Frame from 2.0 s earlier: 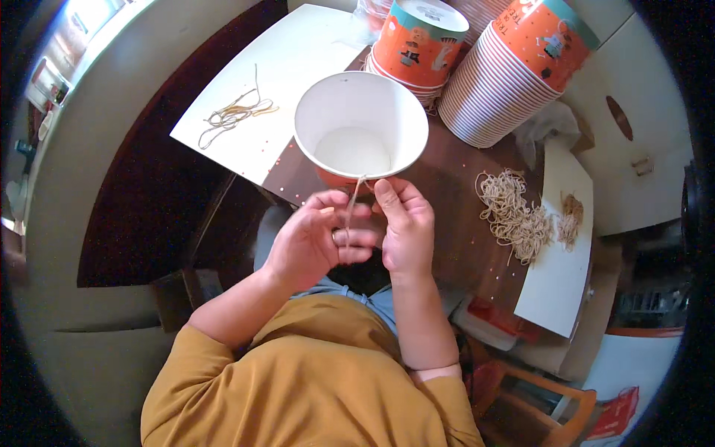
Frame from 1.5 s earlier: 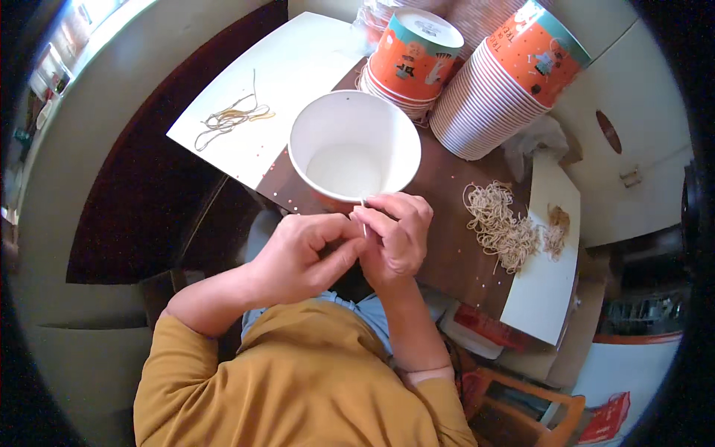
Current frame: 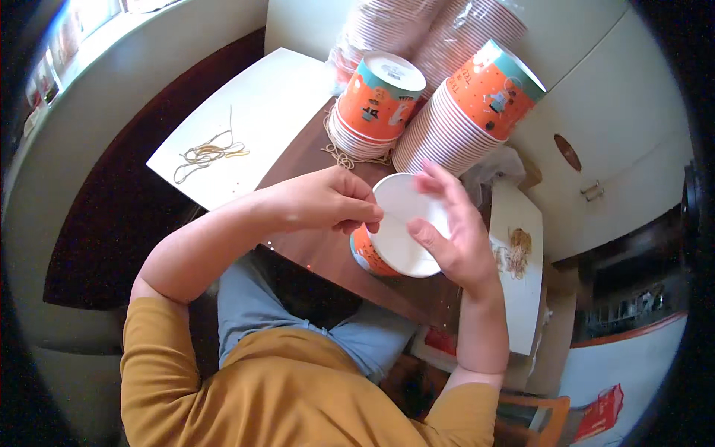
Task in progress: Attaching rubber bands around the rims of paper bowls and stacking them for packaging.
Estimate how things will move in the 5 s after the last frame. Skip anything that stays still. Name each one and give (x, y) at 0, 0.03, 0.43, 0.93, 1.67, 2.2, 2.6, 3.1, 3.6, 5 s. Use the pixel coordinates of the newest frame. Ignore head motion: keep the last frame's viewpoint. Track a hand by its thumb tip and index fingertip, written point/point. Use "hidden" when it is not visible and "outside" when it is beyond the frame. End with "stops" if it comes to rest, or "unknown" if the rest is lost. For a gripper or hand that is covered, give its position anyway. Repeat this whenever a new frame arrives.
orange Halloween paper bucket: (400, 226) (400, 226) (400, 226) (400, 226) (407, 232) (400, 244) (409, 255) (397, 260) (389, 243) (343, 198)
beige string: (402, 221) (404, 242) (421, 246) (398, 246) (397, 248) (349, 250) (356, 256) (354, 254) (352, 237) (323, 246)
left hand: (381, 214)/(372, 230) (385, 216)/(374, 230) (388, 183)/(382, 183) (365, 215)/(363, 192) (351, 206)/(360, 197) (342, 243)/(340, 249) (346, 237)/(355, 241) (352, 243)/(351, 249) (341, 240)/(342, 239) (316, 255)/(316, 250)
right hand: (415, 219)/(427, 177) (405, 219)/(410, 173) (406, 202)/(404, 203) (384, 214)/(384, 218) (371, 210)/(372, 215) (383, 293)/(394, 259) (367, 261)/(365, 253) (347, 234)/(337, 228) (361, 265)/(366, 252) (339, 258)/(327, 249)

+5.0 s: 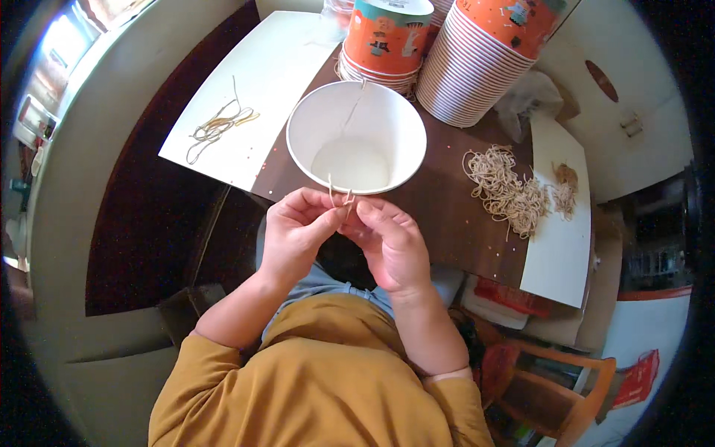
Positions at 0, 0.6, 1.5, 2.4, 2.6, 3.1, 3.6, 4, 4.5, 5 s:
orange Halloween paper bucket: (356, 137) (354, 133) (347, 131) (378, 138) (376, 139) (357, 182) (185, 257) outside outside (340, 23)
beige string: (344, 197) (347, 192) (345, 184) (346, 165) (355, 166) (351, 155) (368, 145) (401, 93) hidden hidden
left hand: (338, 208)/(337, 203) (339, 212)/(338, 200) (334, 212)/(332, 206) (334, 180)/(335, 181) (344, 191)/(339, 186) (315, 194)/(320, 186) (302, 214)/(310, 218) (278, 57)/(291, 45) (384, 26)/outside (334, 90)/(302, 51)
right hand: (364, 207)/(349, 199) (357, 201)/(347, 195) (363, 197)/(362, 193) (357, 201)/(367, 189) (347, 201)/(357, 184) (349, 223)/(355, 220) (420, 133)/(429, 99) (423, 91)/(425, 16) (403, 8)/outside (385, 78)/(399, 63)

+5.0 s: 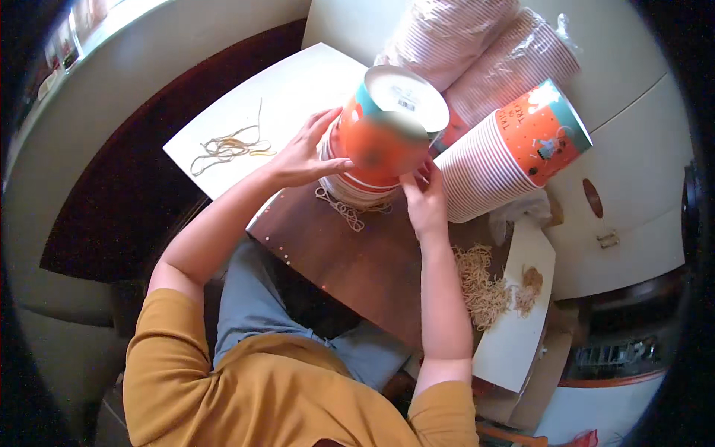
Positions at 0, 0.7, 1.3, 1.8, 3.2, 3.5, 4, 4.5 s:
orange Halloween paper bucket: hidden hidden hidden (552, 131) (441, 215) (412, 228) (352, 222) (381, 239)
orange Halloween paper bucket: (543, 132) (543, 132) (541, 136) (588, 102) (519, 222) (653, 133) (538, 142) (538, 142)
pile of beige strings: (480, 286) (459, 273) (475, 292) stops
left hand: (353, 167)/(335, 108) (353, 158)/(333, 108) (373, 185)/(339, 130) (383, 182)/(367, 135) (424, 246)/(428, 247) (364, 235)/(375, 232) (331, 254)/(346, 239) (369, 291)/(392, 276)
right hand: (401, 169)/(418, 154) (452, 284)/(451, 287) (573, 148)/(599, 139) (631, 110)/(635, 106) (563, 281)/(572, 275) unknown

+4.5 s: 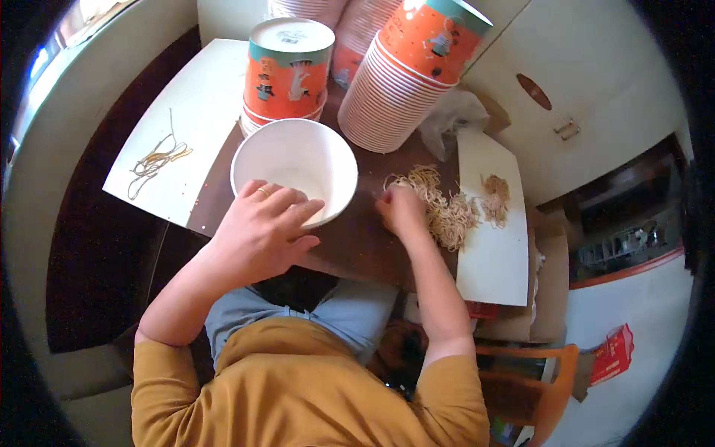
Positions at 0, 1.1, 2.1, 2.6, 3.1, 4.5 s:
orange Halloween paper bucket: (294, 173) (286, 173) (286, 173) (308, 195) (319, 196) (298, 167)
beige string: (388, 184) (325, 262) (286, 175) (296, 267) (335, 273) (313, 219)
left hand: (306, 234)/(319, 206) (316, 208)/(312, 205) (257, 170)/(269, 167) (267, 178)/(274, 168) (275, 188)/(280, 179) (292, 211)/(295, 205)
right hand: (381, 202)/(387, 203) (330, 213)/(331, 201) (290, 177)/(290, 182) (281, 174)/(280, 179) (291, 180)/(291, 187) (321, 231)/(329, 230)

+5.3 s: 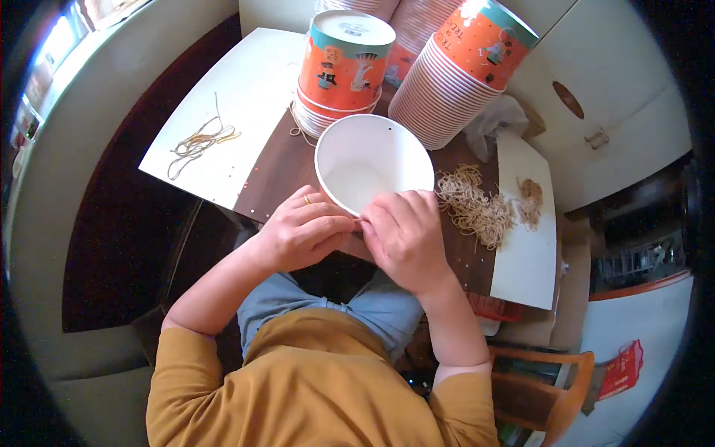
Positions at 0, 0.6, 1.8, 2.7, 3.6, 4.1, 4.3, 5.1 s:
orange Halloween paper bucket: (374, 168) (354, 155) (376, 149) (362, 146) (368, 150) (335, 143) (336, 139) (325, 153)
beige string: (360, 221) (342, 220) (352, 198) (334, 206) (342, 203) (334, 209) (340, 204) (360, 183)
left hand: (342, 232)/(350, 225) (339, 225)/(335, 218) (344, 199)/(342, 196) (327, 201)/(328, 197) (333, 209)/(336, 201) (326, 206)/(328, 201) (327, 213)/(330, 203) (339, 187)/(338, 183)
right hand: (370, 223)/(370, 213) (347, 217)/(345, 208) (358, 204)/(360, 198) (344, 194)/(336, 188) (356, 196)/(345, 192) (352, 191)/(338, 193) (351, 187)/(343, 187) (382, 190)/(368, 185)

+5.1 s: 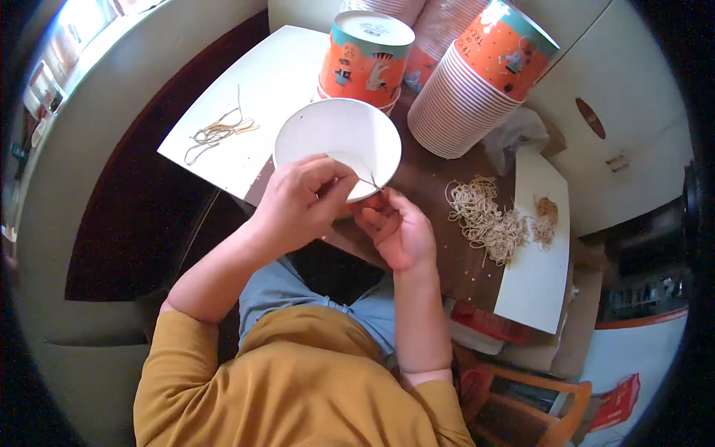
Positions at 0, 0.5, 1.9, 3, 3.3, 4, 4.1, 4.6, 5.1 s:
orange Halloween paper bucket: (337, 151) (344, 150) (418, 211) stops
beige string: (370, 183) (382, 199) (427, 156) (445, 235) (389, 189) (374, 189) (376, 187) (387, 187) (385, 187)
left hand: (347, 184)/(346, 181) (362, 206)/(374, 196) (377, 151)/(361, 168) (374, 184)/(371, 152) (354, 180)/(359, 171) (357, 189)/(367, 176) (356, 190)/(367, 176) (372, 189)/(374, 178) (373, 191)/(373, 184)
right hand: (392, 193)/(379, 187) (366, 209)/(376, 198) (465, 160)/(451, 171) (399, 177)/(399, 179) (393, 193)/(393, 198) (383, 191)/(383, 196) (383, 189)/(384, 193) (392, 187)/(390, 194) (388, 190)/(386, 191)

